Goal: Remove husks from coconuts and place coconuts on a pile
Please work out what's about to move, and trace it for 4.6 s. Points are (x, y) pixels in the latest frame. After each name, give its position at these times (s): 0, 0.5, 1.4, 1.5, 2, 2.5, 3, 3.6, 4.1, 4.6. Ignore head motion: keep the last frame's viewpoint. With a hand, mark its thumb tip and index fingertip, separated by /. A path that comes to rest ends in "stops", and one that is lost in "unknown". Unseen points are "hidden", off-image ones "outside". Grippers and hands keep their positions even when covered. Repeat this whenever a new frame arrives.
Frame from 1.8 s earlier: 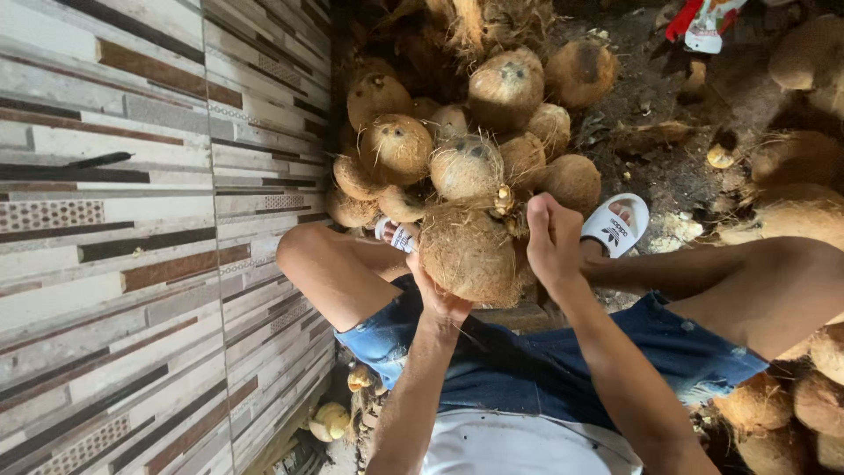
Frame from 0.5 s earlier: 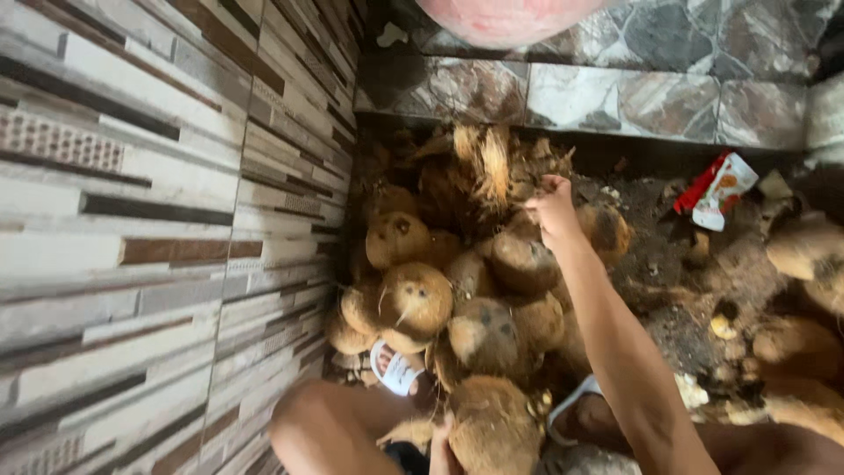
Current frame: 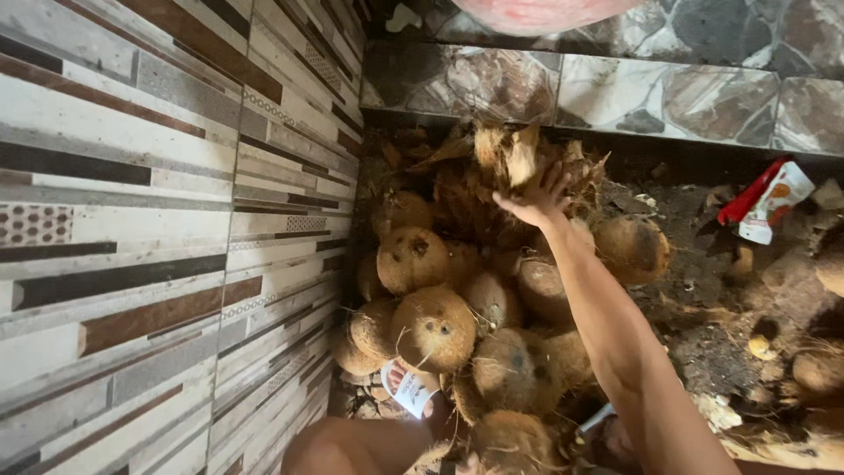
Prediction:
husked coconut with small sprout: hidden hidden (522, 422) (518, 380) (493, 226) (471, 232) (491, 235) stops
right hand: (493, 200)/(549, 172) (494, 203)/(532, 189) (555, 454)/(557, 379) (554, 401)/(571, 357) (470, 261)/(525, 219) (479, 268)/(498, 214) (483, 290)/(495, 246) (535, 467)/(531, 448) outside outside

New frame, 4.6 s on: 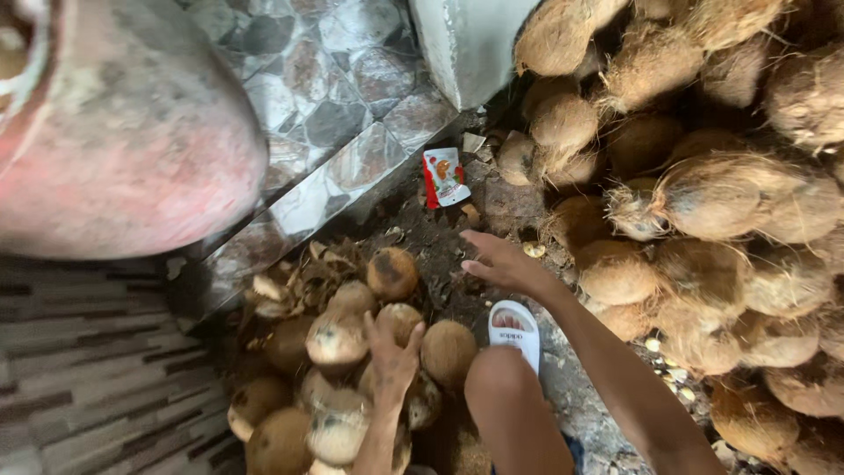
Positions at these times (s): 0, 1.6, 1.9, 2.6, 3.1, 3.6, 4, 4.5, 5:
fibrous brown coconut: (564, 124) (577, 105) (555, 108) (426, 253) outside outside outside outside outside
left hand: (423, 328)/(388, 309) (576, 114)/(547, 111) (538, 119)/(521, 128) (368, 361)/(348, 321) outside outside outside outside outside
right hand: (463, 270)/(464, 238) (561, 118)/(582, 105) (529, 135)/(581, 102) (473, 242)/(441, 225) outside/(371, 469) outside outside outside outside

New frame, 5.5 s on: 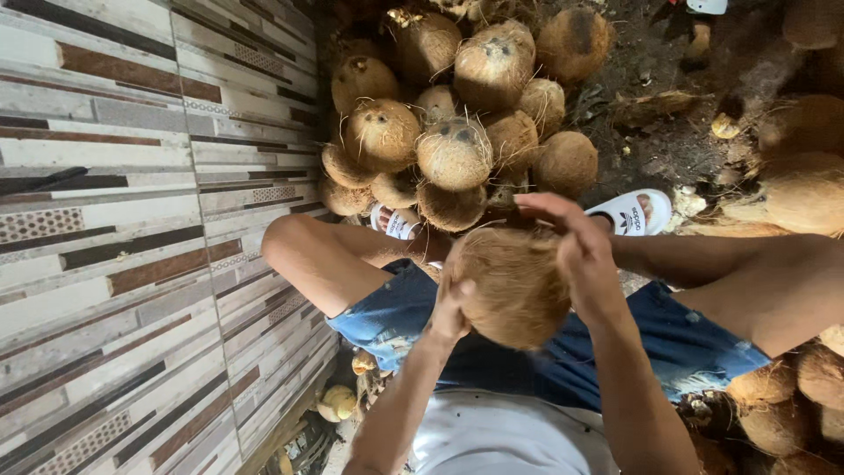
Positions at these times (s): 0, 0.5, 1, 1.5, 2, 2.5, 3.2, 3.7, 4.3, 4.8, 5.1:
fibrous brown coconut: (512, 286) (516, 284) (514, 305) (508, 274) (508, 276) (510, 275) (507, 275) (506, 267) (497, 264) (510, 250) (495, 254)
left hand: (481, 283)/(490, 231) (438, 265)/(481, 224) (480, 277)/(498, 255) (475, 246)/(495, 241) (483, 264)/(509, 222) (484, 250)/(504, 226) (478, 236)/(499, 227) (467, 242)/(494, 228) (488, 249)/(476, 224) (467, 228)/(479, 215) (471, 213)/(497, 213)
right hand: (567, 249)/(525, 206) (549, 227)/(537, 249) (525, 238)/(512, 257) (566, 218)/(546, 245) (569, 223)/(562, 270) (584, 209)/(551, 252) (567, 221)/(546, 255) (588, 208)/(553, 235) (540, 230)/(524, 218) (572, 213)/(552, 215) (536, 237)/(534, 214)

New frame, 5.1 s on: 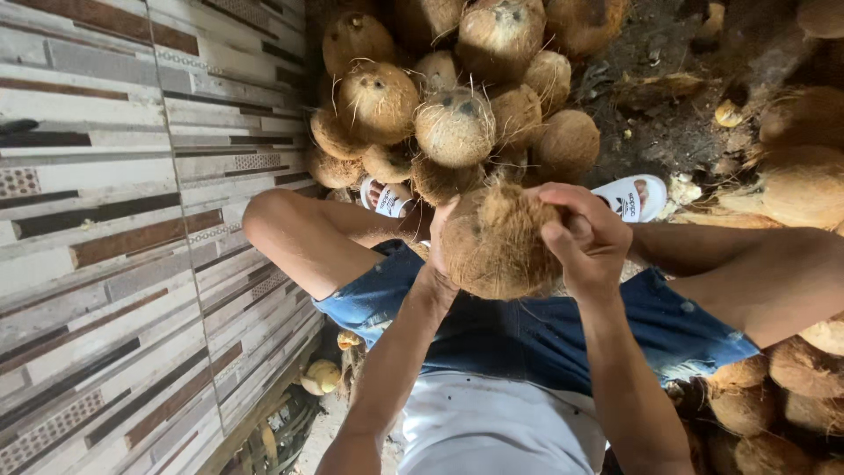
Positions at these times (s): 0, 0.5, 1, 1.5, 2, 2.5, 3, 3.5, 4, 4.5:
fibrous brown coconut: (500, 243) (510, 253) (508, 255) (503, 260) (504, 265) (519, 253) (499, 230) (485, 217) (506, 216) (501, 232)
left hand: (474, 197)/(501, 200) (474, 214)/(493, 211) (498, 210)/(530, 222) (468, 215)/(509, 218) (470, 222)/(507, 231) (477, 207)/(503, 229) (434, 195)/(492, 188) (426, 211)/(473, 194) (449, 211)/(489, 192) (457, 200)/(503, 196)
right hand: (547, 228)/(545, 203) (577, 220)/(555, 245) (539, 231)/(549, 249) (515, 230)/(537, 252) (498, 252)/(529, 259) (546, 163)/(569, 223) (547, 217)/(511, 209) (523, 278)/(503, 222) (583, 205)/(544, 216) (525, 285)/(513, 250)

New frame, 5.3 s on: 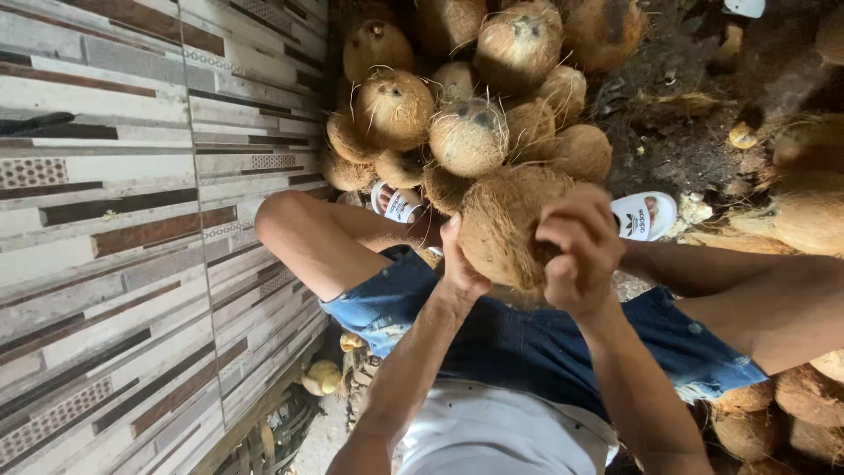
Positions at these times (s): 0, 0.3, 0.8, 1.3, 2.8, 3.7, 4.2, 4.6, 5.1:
fibrous brown coconut: (517, 228) (522, 229) (512, 227) (511, 232) (510, 225) (508, 223) (511, 215) (505, 201) (506, 215)
left hand: (451, 207)/(504, 193) (461, 209)/(508, 199) (452, 203)/(501, 190) (453, 208)/(501, 195) (452, 204)/(504, 195) (453, 200)/(498, 193) (451, 194)/(497, 185) (443, 191)/(490, 171) (440, 199)/(488, 181)
right hand: (570, 268)/(543, 246) (562, 287)/(542, 263) (561, 263)/(538, 239) (545, 251)/(535, 259) (542, 247)/(539, 265) (524, 238)/(523, 259) (569, 233)/(544, 265) (510, 245)/(524, 247) (558, 240)/(542, 257)

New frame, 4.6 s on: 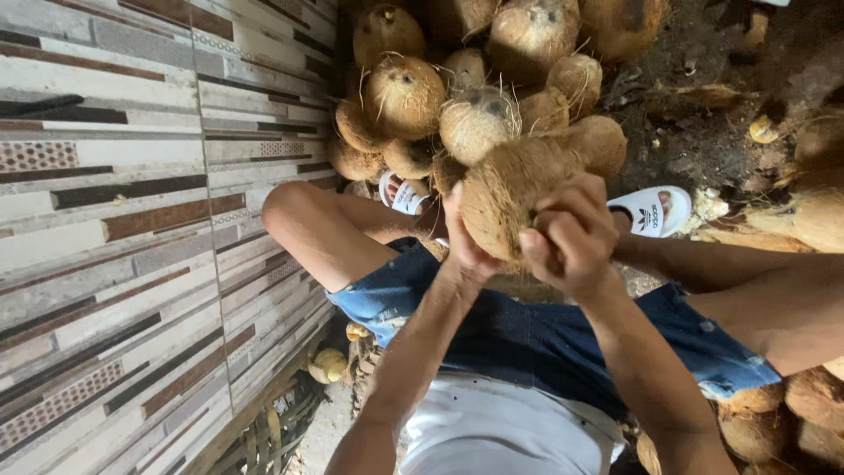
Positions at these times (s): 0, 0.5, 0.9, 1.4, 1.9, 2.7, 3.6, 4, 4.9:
fibrous brown coconut: (521, 199) (521, 214) (545, 227) (535, 244) (532, 243) (528, 250) (524, 249) (527, 252) (539, 263)
strip of coconut husk: hidden hidden hidden hidden hidden (592, 277) (613, 256) (605, 250) (670, 246)
left hand: (458, 188)/(505, 169) (454, 196)/(503, 179) (500, 216)/(535, 164) (537, 224)/(517, 182) (547, 224)/(534, 184) (527, 229)/(521, 191) (513, 231)/(518, 187) (522, 230)/(520, 191) (528, 256)/(532, 214)
right hand: (525, 243)/(539, 246) (575, 240)/(557, 257) (533, 273)/(561, 294) (534, 268)/(554, 296) (531, 317)/(536, 289) (639, 248)/(576, 279) (633, 233)/(597, 236) (572, 241)/(539, 236) (570, 203)/(534, 220)

